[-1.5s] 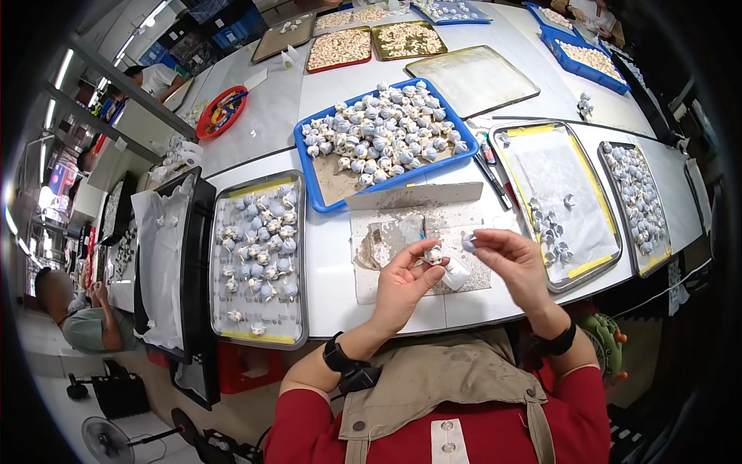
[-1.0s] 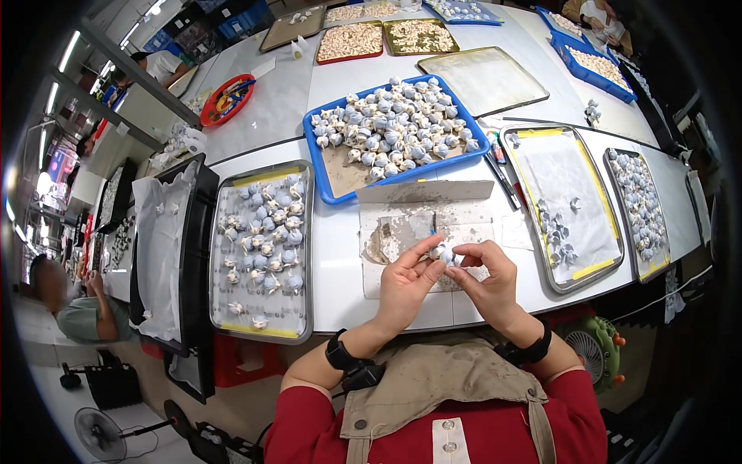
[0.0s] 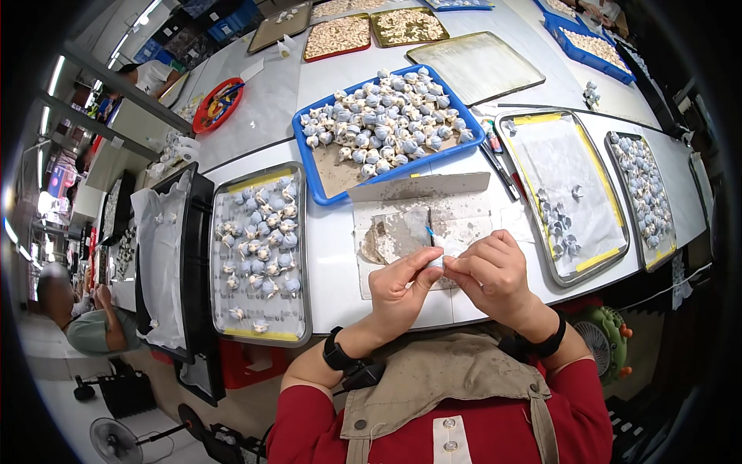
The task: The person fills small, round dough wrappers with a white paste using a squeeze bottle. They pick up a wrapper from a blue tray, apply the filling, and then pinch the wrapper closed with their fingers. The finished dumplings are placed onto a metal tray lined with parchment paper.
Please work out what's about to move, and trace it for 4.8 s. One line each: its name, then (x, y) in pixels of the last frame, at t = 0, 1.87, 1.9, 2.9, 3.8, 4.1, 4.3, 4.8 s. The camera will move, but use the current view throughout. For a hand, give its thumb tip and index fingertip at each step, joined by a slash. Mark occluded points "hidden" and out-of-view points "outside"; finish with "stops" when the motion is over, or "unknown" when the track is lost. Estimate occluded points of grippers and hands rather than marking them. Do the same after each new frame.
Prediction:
white squeeze bottle with blue nozzle: (453, 252) (453, 252) (453, 252) (461, 252) (479, 278) (482, 275) (485, 273) (487, 264)
small white and blue figurine head: (436, 262) (383, 282) (345, 274) hidden hidden hidden hidden hidden
small pale blue shell piece: (437, 263) (385, 281) (346, 275) hidden hidden hidden hidden hidden
small white and blue figurine head: hidden hidden hidden (366, 240) (413, 272) (416, 271) (417, 269) (410, 270)
left hand: (437, 271)/(436, 248) (380, 290)/(375, 270) (356, 282)/(348, 264) (368, 242)/(371, 227) (428, 280)/(419, 260) (427, 280)/(419, 260) (425, 279)/(416, 255) (414, 276)/(408, 256)
right hand: (450, 269)/(453, 264) (443, 296)/(436, 268) (444, 292)/(438, 265) (460, 266)/(474, 246) (467, 284)/(488, 265) (469, 280)/(488, 263) (473, 278)/(492, 263) (478, 266)/(494, 251)

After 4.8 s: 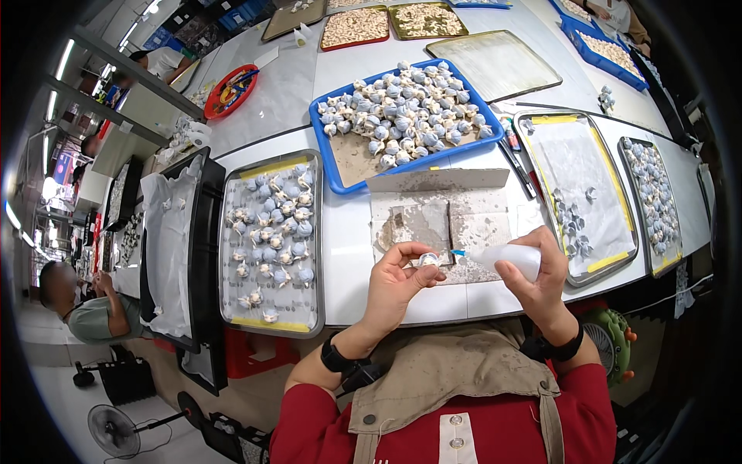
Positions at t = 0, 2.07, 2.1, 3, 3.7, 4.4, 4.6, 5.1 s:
white squeeze bottle with blue nozzle: (508, 260) (500, 266) (501, 265) (487, 220) stops
small white and blue figurine head: (429, 262) (428, 265) (427, 264) (454, 258) (446, 256) (453, 260) (455, 264) (468, 277)
small pale blue shell piece: hidden hidden hidden hidden (451, 259) (454, 261) (456, 266) (468, 280)
left hand: (433, 269)/(427, 249) (425, 270)/(428, 249) (424, 269)/(427, 249) (455, 268)/(455, 246) (446, 261)/(448, 238) (455, 271)/(456, 244) (457, 274)/(460, 251) (467, 297)/(470, 264)
right hand: (498, 261)/(514, 248) (492, 270)/(508, 253) (493, 269)/(508, 253) (557, 191)/(553, 183) (455, 272)/(462, 255) (466, 271)/(471, 265) (470, 270)/(475, 266) (472, 295)/(454, 249)

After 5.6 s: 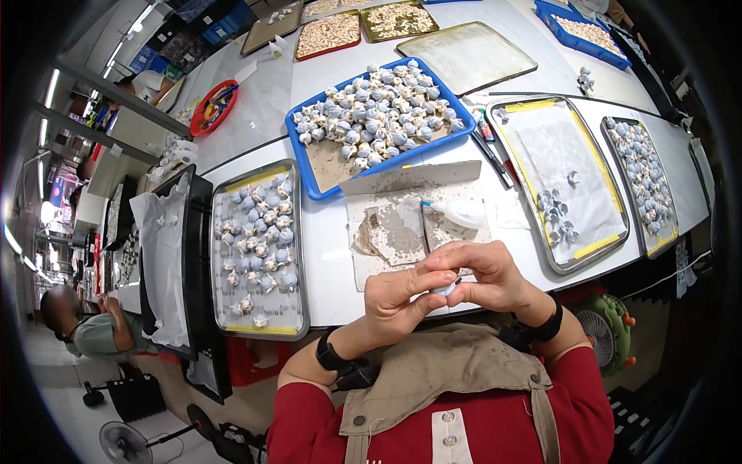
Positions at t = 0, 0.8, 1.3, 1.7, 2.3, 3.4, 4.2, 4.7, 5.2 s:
white squeeze bottle with blue nozzle: (459, 213) (459, 213) (459, 213) (464, 212) (486, 240) (469, 261) (461, 229) stops
small white and blue figurine head: hidden hidden hidden (349, 183) (412, 253) (409, 259) (411, 279) (434, 274) (438, 258)
left hand: (445, 299)/(451, 275) (282, 248)/(274, 241) (344, 153)/(346, 144) (351, 190)/(351, 173) (415, 257)/(415, 241) (411, 266)/(404, 247) (397, 282)/(410, 261) (429, 276)/(436, 258) (426, 255)/(438, 242)
right hand: (445, 304)/(429, 264) (466, 232)/(464, 225) (477, 214)/(475, 207) (463, 223)/(471, 196) (483, 248)/(496, 233) (464, 268)/(485, 252) (462, 232)/(474, 223) (554, 197)/(538, 182) (465, 258)/(471, 233)

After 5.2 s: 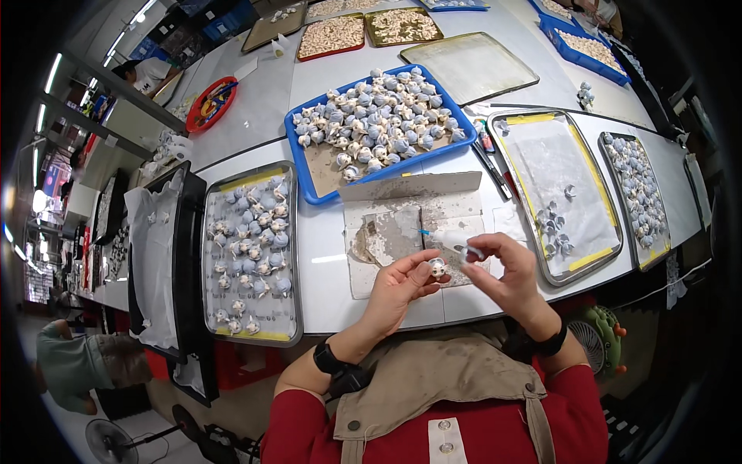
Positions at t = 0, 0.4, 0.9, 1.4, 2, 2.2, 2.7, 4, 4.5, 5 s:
white squeeze bottle with blue nozzle: (457, 240) (457, 240) (457, 240) (457, 240) (457, 240) (457, 240) (457, 240) (482, 276) (469, 279) (472, 276)
small white and blue figurine head: (437, 267) (425, 267) (429, 272) (441, 288) (448, 303) (421, 318) hidden hidden hidden hidden
small pale blue shell piece: (473, 252) (429, 268) (430, 273) (441, 291) (448, 306) (421, 319) hidden hidden hidden hidden
small white and blue figurine head: (343, 160) (343, 160) (343, 160) (343, 160) (343, 160) (343, 160) (343, 160) (408, 271) stops
left hand: (426, 263)/(437, 251) (425, 273)/(429, 251) (432, 281)/(435, 259) (439, 306)/(444, 274) (445, 318)/(453, 296) (419, 330)/(426, 310) (320, 192)/(322, 182) (417, 283)/(410, 254) stops
right hand: (465, 268)/(472, 243) (436, 281)/(439, 264) (443, 280)/(445, 273) (443, 303)/(428, 262) (450, 321)/(438, 286) (432, 328)/(417, 288) (461, 256)/(456, 247) (471, 283)/(489, 264) (456, 286)/(476, 268) (462, 282)/(480, 266)

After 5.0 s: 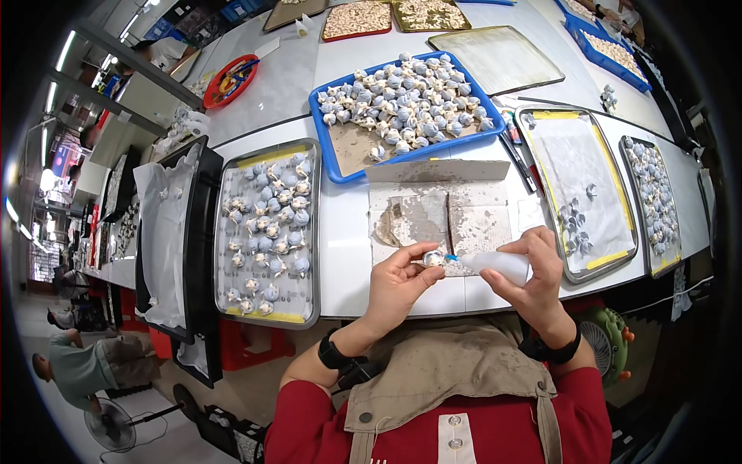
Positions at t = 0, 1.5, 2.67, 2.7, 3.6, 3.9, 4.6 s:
white squeeze bottle with blue nozzle: (499, 266) (472, 236) (472, 236) (472, 236) (472, 236) (472, 236) (482, 237)
small white and blue figurine head: (432, 259) (456, 254) (468, 271) (467, 270) (467, 287) hidden hidden
small pale blue shell piece: hidden (470, 251) (467, 273) (465, 272) (468, 289) hidden hidden
left hand: (439, 270)/(434, 243) (445, 249)/(457, 237) (465, 282)/(471, 253) (465, 284)/(471, 255) (464, 298)/(475, 279) (370, 300)/(362, 279) (380, 152)/(376, 139)
right hand: (488, 271)/(507, 257) (464, 265)/(475, 244) (468, 285)/(461, 239) (466, 287)/(457, 242) (468, 303)/(463, 267) (460, 275)/(458, 245) (483, 259)/(491, 226)

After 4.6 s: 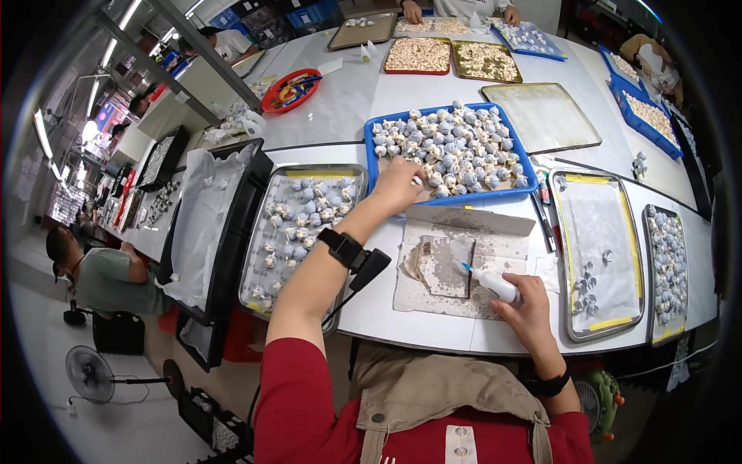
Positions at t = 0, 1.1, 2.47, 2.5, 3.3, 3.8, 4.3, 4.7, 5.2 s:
white squeeze bottle with blue nozzle: (497, 285) (507, 318) (493, 290) stops
small white and blue figurine head: (417, 180) (449, 300) (455, 297) (456, 297) (471, 296) (466, 295) (470, 304) (478, 314) (471, 326)
small pale blue shell piece: hidden hidden hidden hidden (474, 298) (467, 296) (469, 306) (475, 316) (470, 327)
left hand: (419, 190)/(418, 178) (453, 312)/(454, 289) (448, 306)/(456, 286) (450, 303)/(457, 284) (465, 304)/(474, 277) (465, 303)/(472, 282) (465, 313)/(475, 294) (471, 329)/(484, 302) (468, 336)/(477, 319)
right hand: (494, 305)/(508, 277) (497, 322)/(518, 311) (577, 272)/(578, 263) (595, 267)/(594, 257) (471, 307)/(479, 286) (474, 307)/(480, 298) (477, 312)/(488, 307) (479, 326)/(472, 284) (474, 337)/(470, 304)

